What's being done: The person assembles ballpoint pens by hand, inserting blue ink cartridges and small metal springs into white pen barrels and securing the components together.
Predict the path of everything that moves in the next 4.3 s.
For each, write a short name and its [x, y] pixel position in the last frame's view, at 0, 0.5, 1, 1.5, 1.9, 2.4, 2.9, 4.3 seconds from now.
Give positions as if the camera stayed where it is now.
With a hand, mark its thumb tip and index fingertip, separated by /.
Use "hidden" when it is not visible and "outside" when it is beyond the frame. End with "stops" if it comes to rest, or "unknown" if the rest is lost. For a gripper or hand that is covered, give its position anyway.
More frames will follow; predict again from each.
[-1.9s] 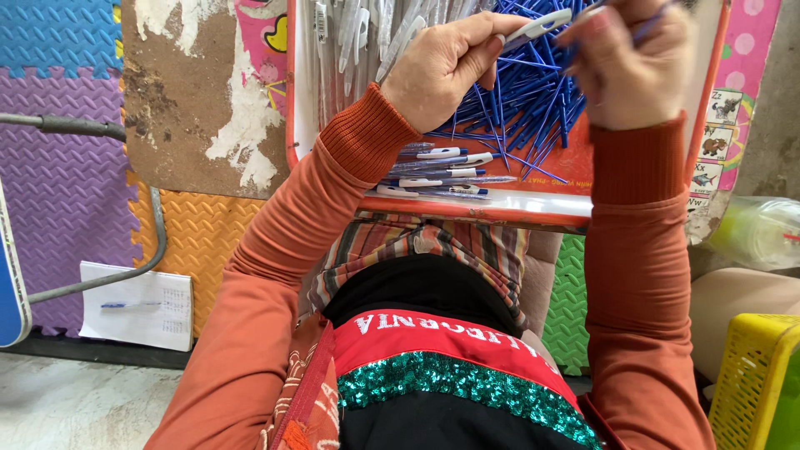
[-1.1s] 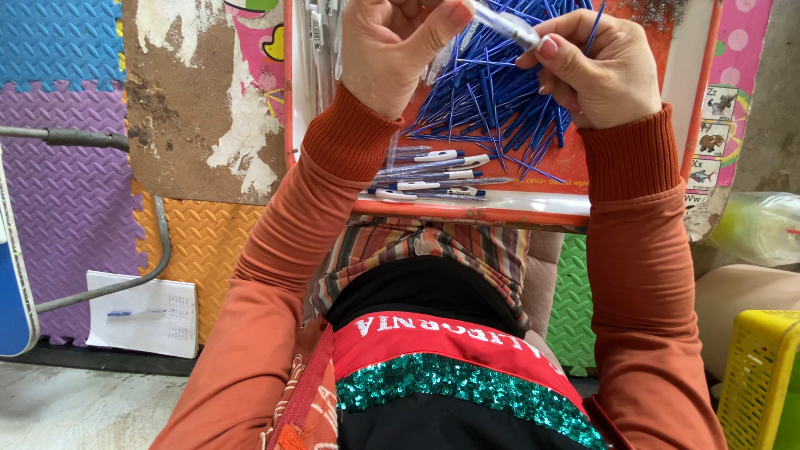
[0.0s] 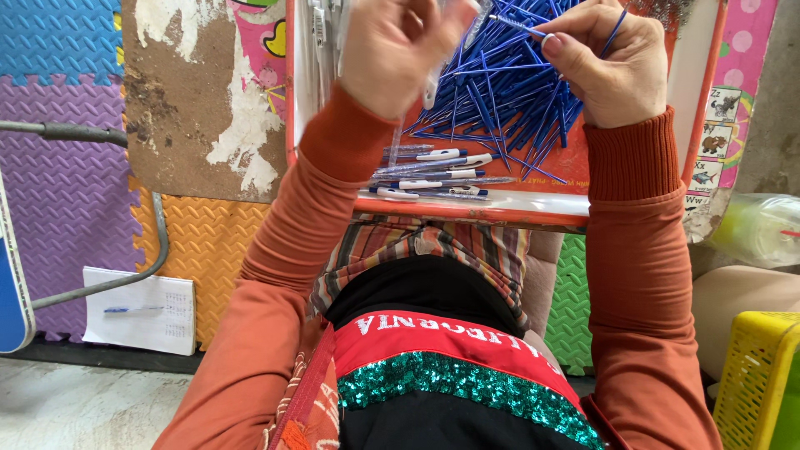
clear pen barrel with white clip: [475, 20] [473, 19] [482, 26] [303, 7] [369, 37] hidden hidden hidden
clear pen barrel with white clip: [440, 164] [440, 164] [440, 164] [440, 164] [440, 164] [448, 167] [491, 68] [508, 45]
blue ink cartridge: [614, 31] [601, 32] [661, 17] [717, 4] [686, 13] hidden hidden hidden
blue ink cartridge: [531, 30] [528, 29] [509, 45] hidden hidden hidden hidden hidden
left hand: [465, 10]/[449, 16] [466, 11]/[453, 21] [492, 41]/[493, 32] outside [377, 32]/[384, 16] [443, 166]/[438, 153] [473, 79]/[486, 59] [508, 56]/[515, 29]
right hand: [545, 37]/[542, 34] [539, 36]/[545, 29] [505, 47]/[509, 44] outside/[690, 15] [656, 2]/[662, 26] outside/[635, 28] [579, 12]/[592, 41] [528, 33]/[529, 34]

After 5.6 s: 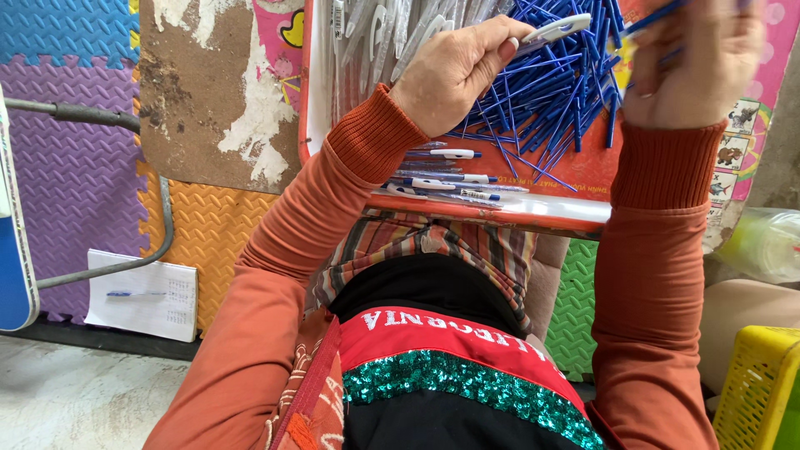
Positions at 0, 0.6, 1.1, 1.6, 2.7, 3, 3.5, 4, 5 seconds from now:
clear pen barrel with white clip: [528, 41] [515, 15] [505, 17] hidden [434, 23] [382, 5] [285, 38] [314, 25] hidden
blue ink cartridge: [672, 56] [632, 26] [621, 28] [642, 22] [585, 42] [594, 44] hidden hidden hidden
blue ink cartridge: hidden hidden hidden [565, 15] [515, 63] [514, 55] [480, 85] [486, 84] [496, 81]
left hand: [511, 45]/[536, 43] [506, 28]/outside [498, 16]/outside unknown
right hand: outside [586, 24]/[578, 34] [569, 34]/[560, 35] [588, 23]/[591, 35] [540, 62]/[539, 70] [544, 55]/[545, 49] [476, 75]/[477, 72] [496, 66]/[491, 89] [488, 85]/[501, 79]

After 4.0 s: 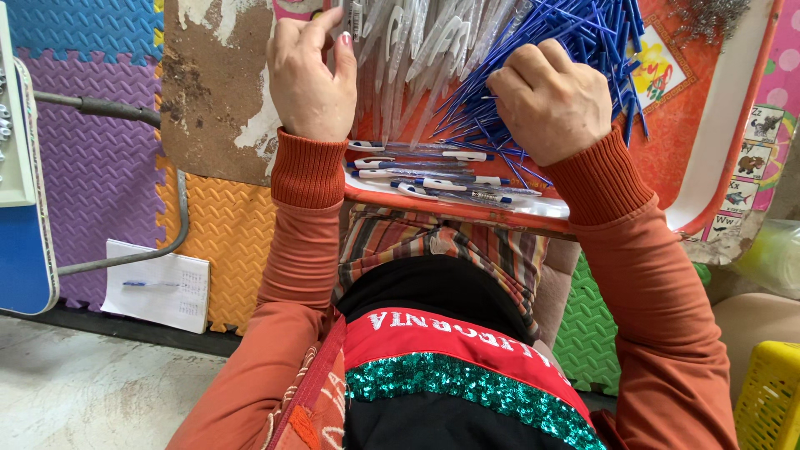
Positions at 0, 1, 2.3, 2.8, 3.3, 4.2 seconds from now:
clear pen barrel with white clip: hidden hidden hidden hidden [497, 36] [567, 20]
left hand: [339, 38]/[337, 14] [337, 29]/[342, 20] [428, 168]/[417, 147] [438, 161]/[426, 150] outside/[477, 22] [532, 57]/outside
right hand: [509, 68]/[503, 91] [501, 88]/[513, 82] outside/[759, 18] [731, 15]/[739, 64] [561, 39]/[554, 37] [596, 18]/[599, 12]

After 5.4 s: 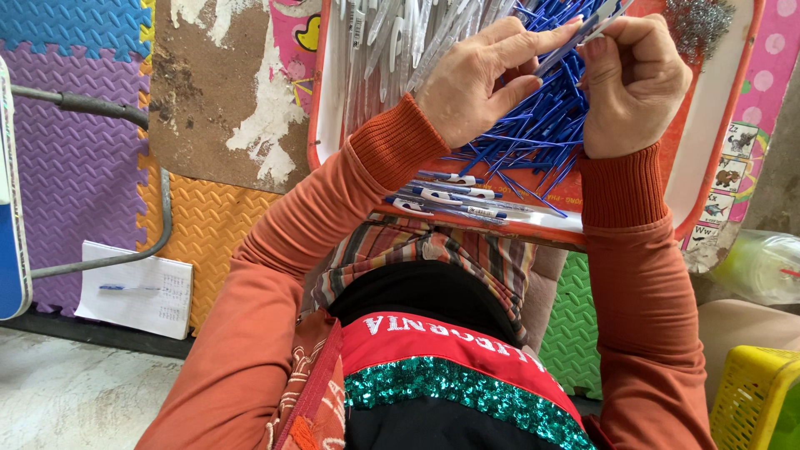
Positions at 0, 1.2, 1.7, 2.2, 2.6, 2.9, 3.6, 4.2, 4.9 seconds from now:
clear pen barrel with white clip: [572, 45] [552, 28] [524, 30] [501, 10] [372, 12] [414, 42] hidden hidden hidden
blue ink cartridge: hidden hidden [638, 44] [640, 44] [637, 43] [637, 44] [627, 60] [681, 61] [732, 62]
blue ink cartridge: hidden hidden hidden [577, 38] [568, 43] [567, 43] [540, 71] hidden hidden
left hand: [544, 78]/[572, 23] [508, 32]/[531, 26] [516, 28]/[509, 1] outside [381, 15]/[370, 11] [423, 37]/[431, 27] [478, 64]/[473, 66] [502, 115]/[486, 109] [432, 184]/[436, 175]
right hand: [595, 30]/[594, 34] [689, 12]/[676, 25] [588, 49]/[574, 42] [592, 44]/[584, 43] [587, 48]/[585, 48] [586, 47]/[584, 47] [585, 73]/[574, 65] [579, 51]/[579, 62] [710, 35]/[730, 81]

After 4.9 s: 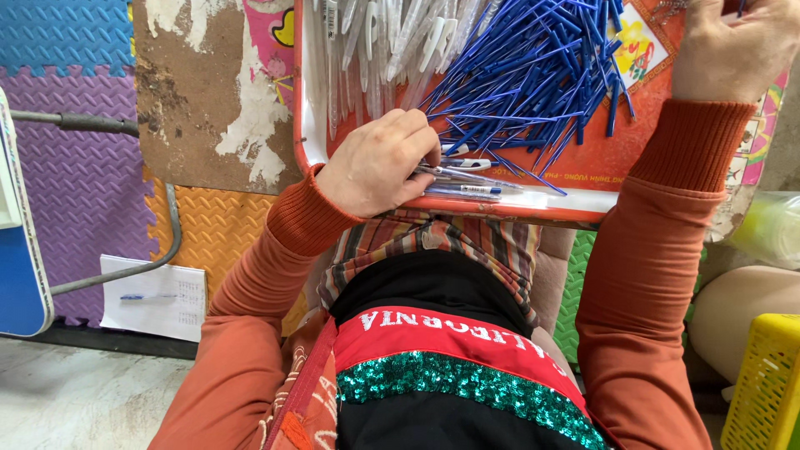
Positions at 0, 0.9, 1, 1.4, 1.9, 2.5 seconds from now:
clear pen barrel with white clip: [444, 172] [495, 54] [493, 45] [523, 8] [538, 13] [537, 13]
left hand: [423, 169]/[426, 160] [524, 26]/[535, 0] [497, 19]/outside [517, 33]/outside [526, 39]/outside [530, 42]/outside
right hand: outside/[739, 29] [581, 4]/[574, 7] [579, 3]/[574, 6] [555, 13]/[555, 8] [542, 30]/[548, 31] [540, 26]/[545, 31]

